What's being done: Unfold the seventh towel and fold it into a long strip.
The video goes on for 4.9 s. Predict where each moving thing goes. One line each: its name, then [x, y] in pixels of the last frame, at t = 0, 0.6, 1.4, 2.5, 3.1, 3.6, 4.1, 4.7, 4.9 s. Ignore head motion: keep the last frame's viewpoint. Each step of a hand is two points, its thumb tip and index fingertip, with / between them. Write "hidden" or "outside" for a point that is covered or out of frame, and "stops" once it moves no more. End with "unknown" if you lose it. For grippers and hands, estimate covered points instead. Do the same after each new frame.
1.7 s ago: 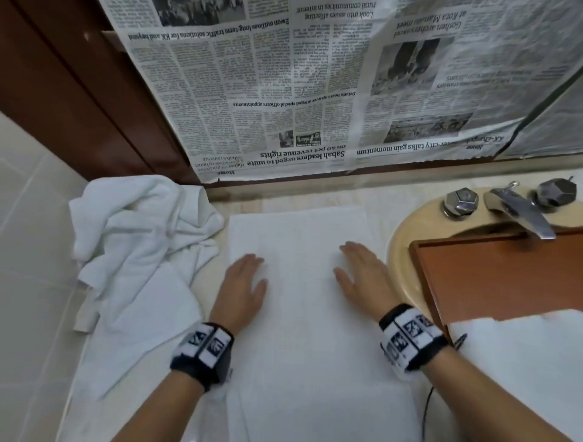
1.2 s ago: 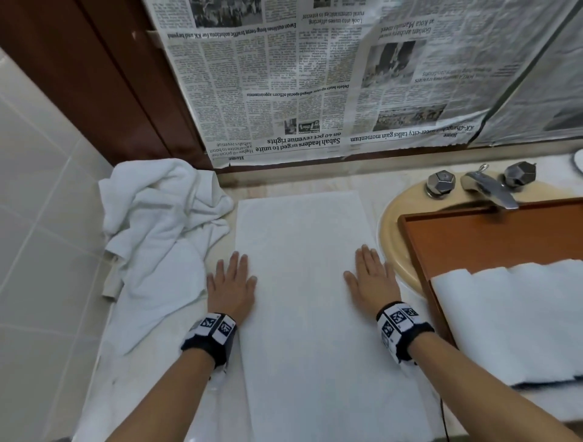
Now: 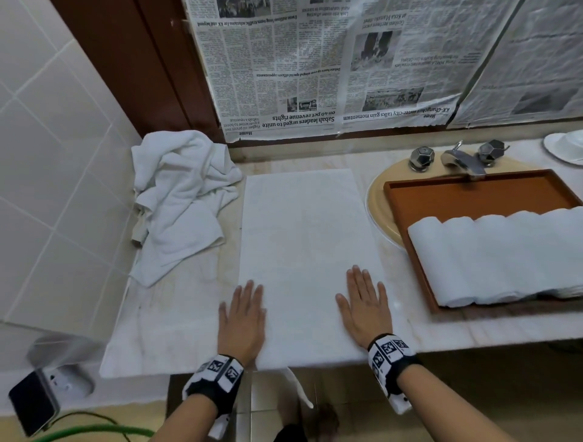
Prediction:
white hand towel: [306, 260] [309, 261] [304, 267] [305, 268] [303, 263] [302, 266] [305, 276] [305, 255] [304, 249]
left hand: [260, 309]/[257, 285] [285, 322]/[271, 298] [231, 352]/[238, 316] [290, 306]/[288, 283] [289, 286]/[282, 263] [261, 266]/[256, 245] [296, 248]/[294, 236] [296, 214]/[294, 198] [290, 202]/[285, 187]
right hand: [344, 295]/[353, 270] [329, 308]/[337, 281] [329, 310]/[336, 281] [315, 318]/[314, 289] [322, 290]/[328, 266] [359, 267]/[366, 248] [310, 257]/[312, 243] [307, 216]/[307, 201] [316, 205]/[320, 188]

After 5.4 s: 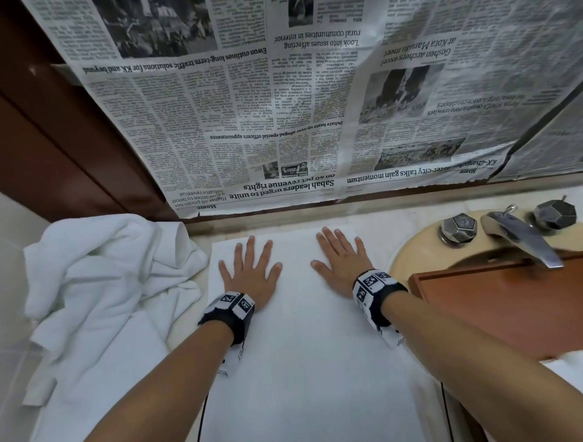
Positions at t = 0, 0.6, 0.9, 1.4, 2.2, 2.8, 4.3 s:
white hand towel: [302, 337] [318, 356] [335, 356] [312, 369] [257, 337] [253, 346] outside
left hand: [278, 265]/[268, 242] [365, 255]/[354, 254] [361, 258]/[355, 253] [340, 251]/[338, 246] [209, 274]/[209, 274] [209, 267]/[206, 267] [199, 425]/[193, 421]
right hand: [315, 260]/[320, 234] [386, 320]/[384, 314] [390, 324]/[382, 313] [373, 327]/[381, 328] [208, 352]/[214, 349] [208, 385]/[224, 369] outside

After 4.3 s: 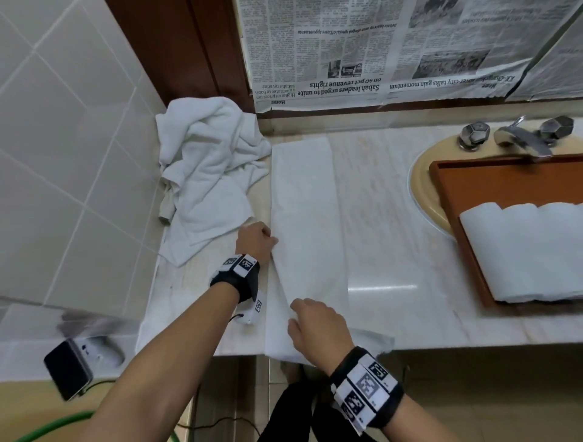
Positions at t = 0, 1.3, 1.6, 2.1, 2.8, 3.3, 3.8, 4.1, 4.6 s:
white hand towel: [308, 246] [305, 258] [302, 268] [316, 255] [329, 255] [329, 229] [331, 233] [333, 234] [332, 238]
left hand: [275, 239]/[271, 237] [274, 270]/[266, 273] [272, 289]/[266, 281] [289, 247]/[279, 248] [310, 300]/[307, 282] [314, 276]/[308, 255] [323, 295]/[318, 276] [323, 302]/[319, 289] [310, 310]/[310, 309]
right hand: [292, 314]/[294, 312] [267, 371]/[274, 368] [319, 324]/[324, 307] [341, 277]/[344, 261] [368, 364]/[365, 335] [350, 272]/[351, 247] [385, 324]/[380, 312] [381, 336]/[381, 321] [377, 339]/[389, 339]

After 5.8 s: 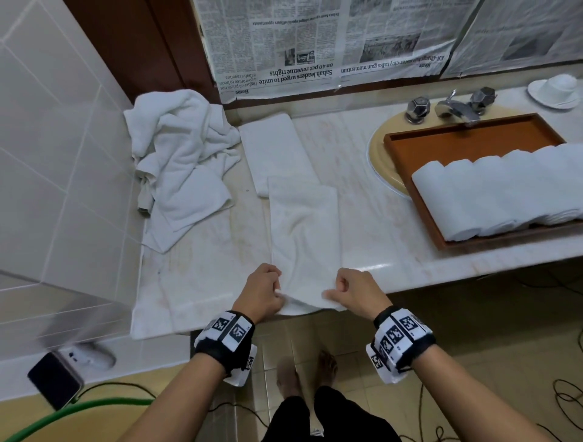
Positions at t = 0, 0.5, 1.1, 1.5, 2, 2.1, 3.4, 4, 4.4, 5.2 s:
white hand towel: [299, 208] [300, 210] [302, 216] [306, 225] [306, 212] [304, 209] [313, 213] [317, 203] [316, 202] [312, 193]
left hand: [278, 293]/[277, 295] [284, 255]/[274, 240] [289, 230]/[281, 213] [293, 197]/[287, 182] [288, 175]/[285, 160] [291, 172]/[288, 157] [295, 200]/[288, 183] [293, 168]/[286, 155] [301, 175]/[290, 159] [299, 188]/[292, 172]
right hand: [328, 290]/[343, 292] [322, 273]/[323, 238] [319, 242]/[318, 218] [302, 194]/[301, 181] [300, 178]/[299, 161] [297, 174]/[295, 158] [324, 192]/[324, 180] [318, 167]/[316, 151] [317, 176]/[313, 159] [312, 184]/[309, 172]

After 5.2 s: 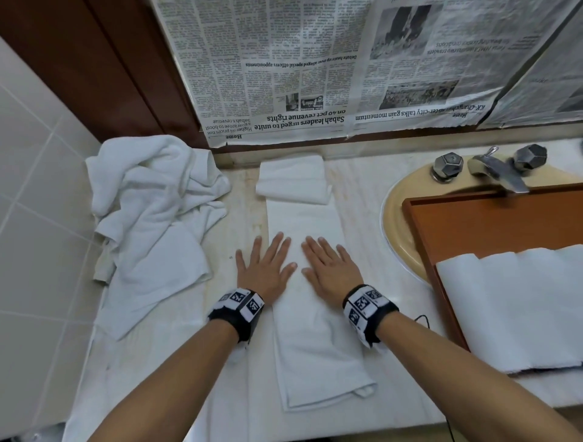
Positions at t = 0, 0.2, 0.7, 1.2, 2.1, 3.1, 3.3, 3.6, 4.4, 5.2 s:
white hand towel: [308, 273] [306, 271] [308, 273] [311, 275] [313, 289] [320, 296] [321, 297] [321, 299] [318, 292] [323, 298]
left hand: [293, 263]/[286, 239] [285, 252]/[277, 230] [287, 293]/[277, 268] [287, 331]/[278, 300] [295, 408]/[289, 399] [295, 422]/[298, 408] [298, 429]/[297, 417] [306, 405]/[298, 400] [307, 370]/[304, 336] [313, 429]/[314, 415]
right hand: [308, 265]/[307, 241] [327, 255]/[330, 232] [342, 290]/[346, 264] [356, 330]/[354, 302] [363, 406]/[364, 396] [377, 417]/[377, 407] [379, 421]/[380, 418] [367, 407]/[368, 395] [343, 376]/[340, 339] [370, 414]/[358, 401]

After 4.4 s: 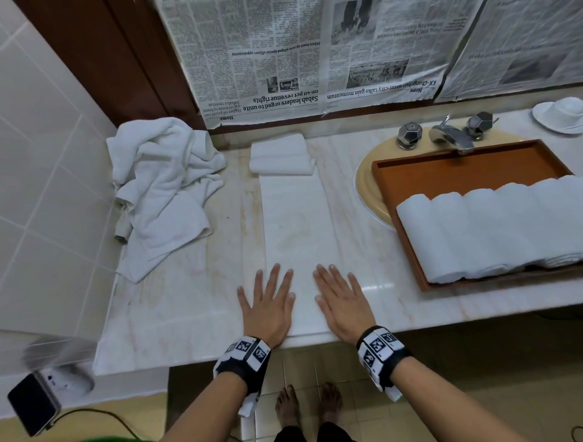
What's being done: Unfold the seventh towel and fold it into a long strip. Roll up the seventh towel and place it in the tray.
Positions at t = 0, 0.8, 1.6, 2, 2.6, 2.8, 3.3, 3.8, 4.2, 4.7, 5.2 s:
left hand: [291, 293]/[289, 269] [296, 332]/[297, 326] [304, 330]/[296, 320] [287, 297]/[288, 293] [291, 311]/[287, 298] [288, 287]/[286, 282] [301, 298]/[292, 289] [289, 286]/[288, 278] [287, 282]/[286, 278] [294, 293]/[291, 284] [303, 319]/[294, 297]
right hand: [320, 297]/[318, 271] [341, 320]/[333, 314] [336, 312]/[336, 309] [338, 296]/[334, 293] [334, 294]/[328, 284] [333, 285]/[328, 277] [328, 290]/[328, 281] [328, 276]/[327, 277] [321, 294]/[322, 279] [320, 286]/[322, 284] [326, 294]/[322, 296]

